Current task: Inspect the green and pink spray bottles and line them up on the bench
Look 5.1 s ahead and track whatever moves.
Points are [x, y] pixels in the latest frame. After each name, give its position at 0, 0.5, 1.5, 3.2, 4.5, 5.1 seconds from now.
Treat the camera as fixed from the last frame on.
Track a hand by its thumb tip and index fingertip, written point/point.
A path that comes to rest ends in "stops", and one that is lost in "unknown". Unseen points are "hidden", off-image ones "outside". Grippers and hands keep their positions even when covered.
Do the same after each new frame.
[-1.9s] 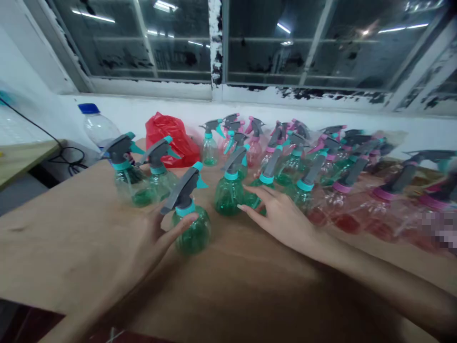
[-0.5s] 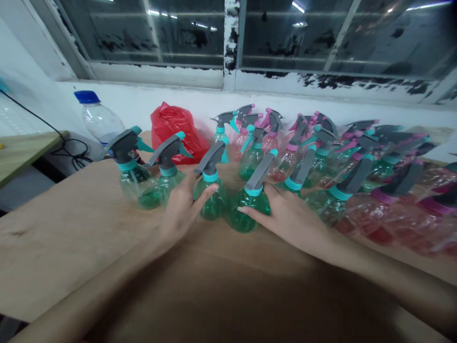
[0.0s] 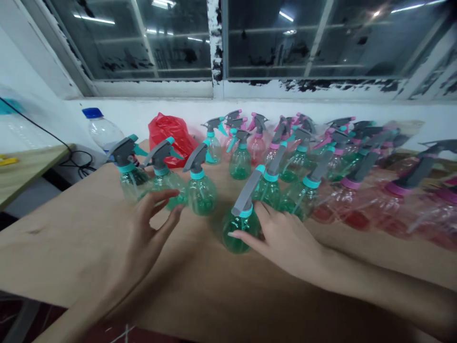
green spray bottle with grey and teal trigger: [241, 219] [299, 280] [253, 245] hidden [297, 222] [298, 222]
left hand: [184, 208]/[180, 197] [320, 277]/[307, 219] [211, 196]/[191, 171] unknown
right hand: [233, 232]/[251, 213] [280, 302]/[287, 266] [252, 267]/[253, 228] [317, 261]/[304, 232] [319, 256]/[304, 236] [319, 256]/[305, 235]

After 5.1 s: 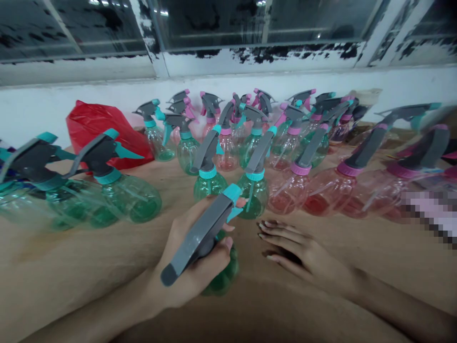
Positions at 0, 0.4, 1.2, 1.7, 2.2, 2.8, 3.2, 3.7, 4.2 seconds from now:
green spray bottle with grey and teal trigger: [212, 249] [212, 248] [210, 247] [209, 246] [209, 246] [208, 246] [207, 246] [206, 239] hidden

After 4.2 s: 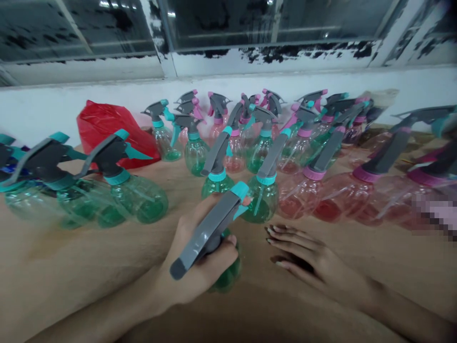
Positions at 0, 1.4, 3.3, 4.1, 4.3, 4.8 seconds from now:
green spray bottle with grey and teal trigger: hidden [216, 244] [217, 242] [218, 244] [218, 246] [218, 256]
right hand: [283, 265]/[267, 244] [285, 264]/[269, 244] [284, 263]/[269, 243] [285, 264]/[269, 244] [285, 264]/[269, 244] [272, 249]/[258, 229]

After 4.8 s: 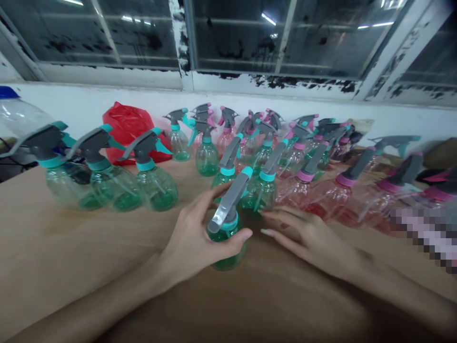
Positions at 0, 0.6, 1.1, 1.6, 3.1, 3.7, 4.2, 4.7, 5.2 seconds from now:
green spray bottle with grey and teal trigger: [227, 229] [184, 221] [184, 192] [188, 183] [190, 178] stops
green spray bottle with grey and teal trigger: [226, 177] [226, 182] [228, 182] [227, 185] [264, 247] [261, 250] [252, 251] [243, 258] [252, 271]
left hand: [242, 229]/[234, 197] [186, 215]/[181, 202] [186, 184]/[185, 174] [190, 175]/[189, 162] [238, 210]/[234, 229] [236, 200]/[228, 224] [235, 201]/[221, 223] [229, 201]/[235, 208] unknown
right hand: [269, 231]/[259, 216] [226, 190]/[234, 176] [216, 186]/[233, 178] [216, 190]/[231, 183] [257, 257]/[266, 234] [254, 293]/[257, 222] [239, 311]/[246, 231] [240, 324]/[247, 227] outside/[245, 243]

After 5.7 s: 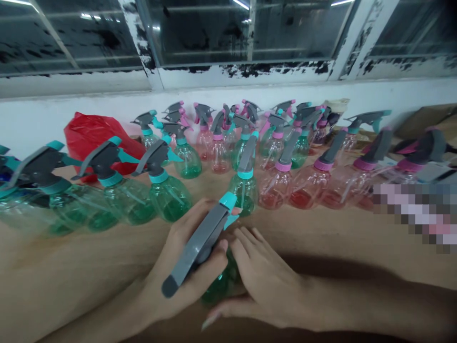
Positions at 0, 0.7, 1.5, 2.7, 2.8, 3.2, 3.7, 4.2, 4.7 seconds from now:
green spray bottle with grey and teal trigger: [213, 261] [208, 242] hidden hidden hidden [206, 240] stops
right hand: [200, 335]/[213, 248] [254, 269]/[245, 244] [254, 260]/[242, 239] stops

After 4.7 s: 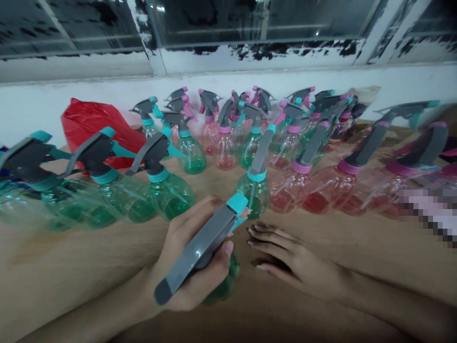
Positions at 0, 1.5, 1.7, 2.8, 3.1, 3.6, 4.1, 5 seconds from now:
green spray bottle with grey and teal trigger: [211, 257] [211, 255] [211, 256] [211, 255] [211, 254] [211, 252] [211, 253] [202, 238]
left hand: [229, 247]/[248, 229] [227, 245]/[235, 232] [227, 245]/[239, 230] unknown

